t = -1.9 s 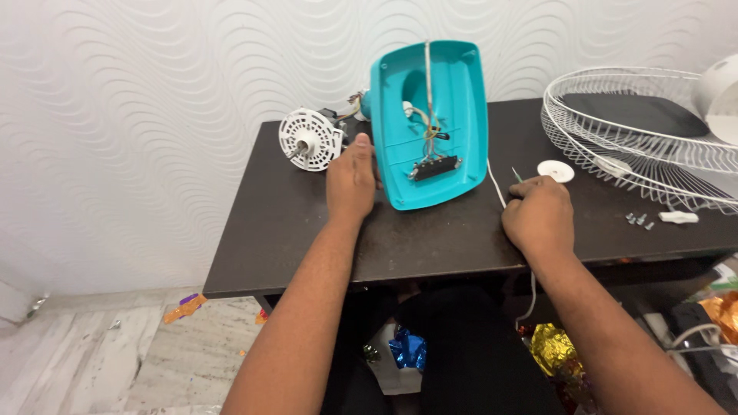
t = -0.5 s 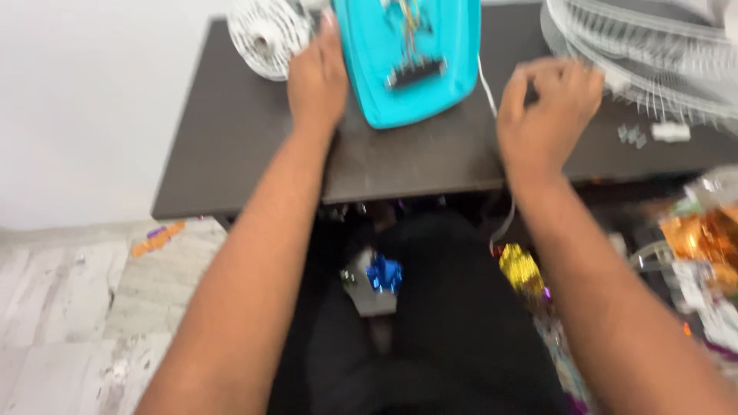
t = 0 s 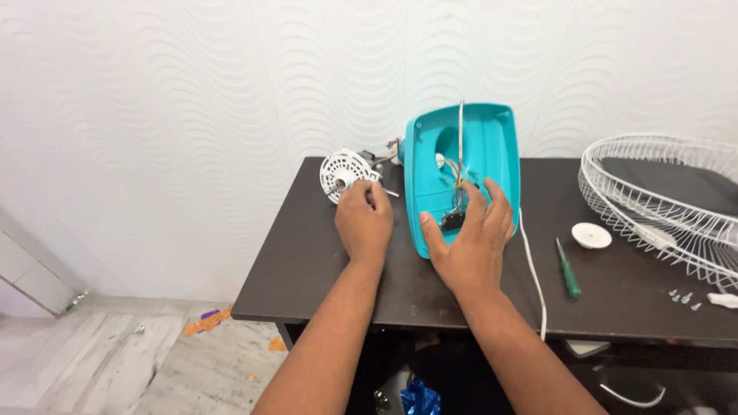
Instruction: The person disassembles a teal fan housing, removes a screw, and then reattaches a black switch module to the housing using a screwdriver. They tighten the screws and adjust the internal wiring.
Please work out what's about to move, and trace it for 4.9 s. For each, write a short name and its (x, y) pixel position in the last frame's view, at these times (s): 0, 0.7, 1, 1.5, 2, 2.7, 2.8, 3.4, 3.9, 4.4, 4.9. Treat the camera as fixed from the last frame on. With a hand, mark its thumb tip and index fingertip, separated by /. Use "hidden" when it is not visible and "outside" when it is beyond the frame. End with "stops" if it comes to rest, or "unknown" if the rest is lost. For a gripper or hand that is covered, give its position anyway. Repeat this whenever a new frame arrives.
teal fan base housing: (462, 175) (473, 177) (498, 176) (481, 180) (455, 187) (437, 195) (434, 195) (443, 188) (429, 201) stops
white cylindrical capacitor: (439, 160) (439, 160) (439, 160) (439, 160) (439, 160) (439, 160) (439, 160) (439, 160) (426, 179) (435, 179) (444, 179)
left hand: (379, 186)/(376, 193) (387, 201)/(384, 201) (373, 206)/(364, 204) (380, 197)/(361, 196) (417, 201)/(413, 191) (394, 197)/(399, 196) (390, 194)/(390, 192) (443, 211)/(442, 181) (423, 203)/(422, 183) stops
right hand: (424, 219)/(468, 184) (422, 245)/(481, 184) (454, 245)/(499, 190) (433, 241)/(482, 194) (432, 234)/(455, 205) (502, 213)/(504, 208) (506, 214)/(507, 208) (454, 228)/(454, 222) (433, 174)/(429, 169) (436, 197)/(431, 191) (424, 184)/(422, 180)

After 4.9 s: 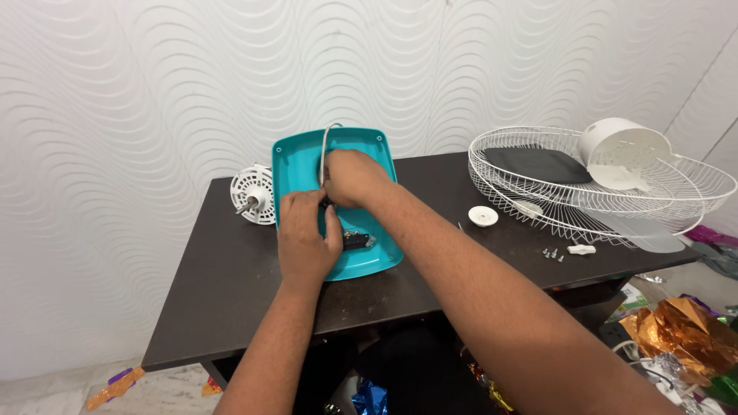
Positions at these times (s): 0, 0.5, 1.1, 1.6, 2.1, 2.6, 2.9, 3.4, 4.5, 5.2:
white cylindrical capacitor: (334, 182) (338, 182) (350, 209) (345, 202) (338, 201) (349, 193) (360, 203) (379, 215) (344, 210) (343, 193)
left hand: (329, 210)/(324, 191) (334, 216)/(326, 191) (332, 206)/(331, 196) (355, 210)/(338, 202) (348, 206)/(340, 197) (352, 198)/(345, 167) (345, 201)/(357, 182) (392, 216)/(372, 206) (352, 217)/(346, 189) (347, 199)/(331, 175)
right hand: (330, 186)/(329, 182) (341, 184)/(360, 160) (347, 226)/(359, 209) (349, 224)/(367, 212) (378, 218)/(389, 200) (392, 214)/(411, 191) (403, 217)/(407, 189) (393, 209)/(403, 189) (392, 215)/(399, 194) (391, 214)/(395, 193)

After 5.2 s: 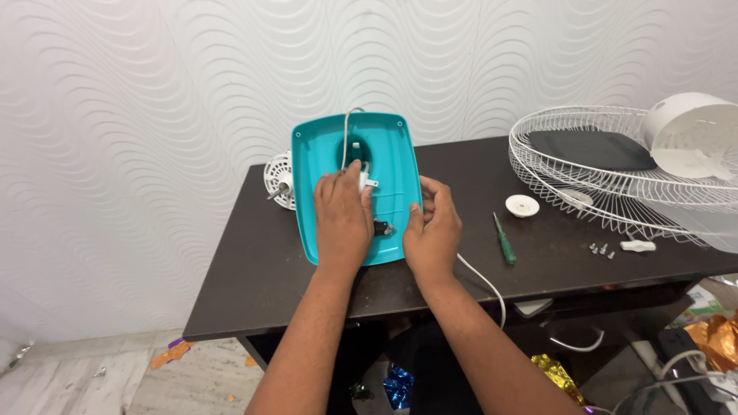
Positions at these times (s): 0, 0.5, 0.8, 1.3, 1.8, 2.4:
left hand: (368, 189)/(352, 164) (367, 188)/(356, 169) (362, 180)/(351, 163) (362, 185)/(357, 161) (352, 185)/(348, 162) (350, 186)/(346, 163)

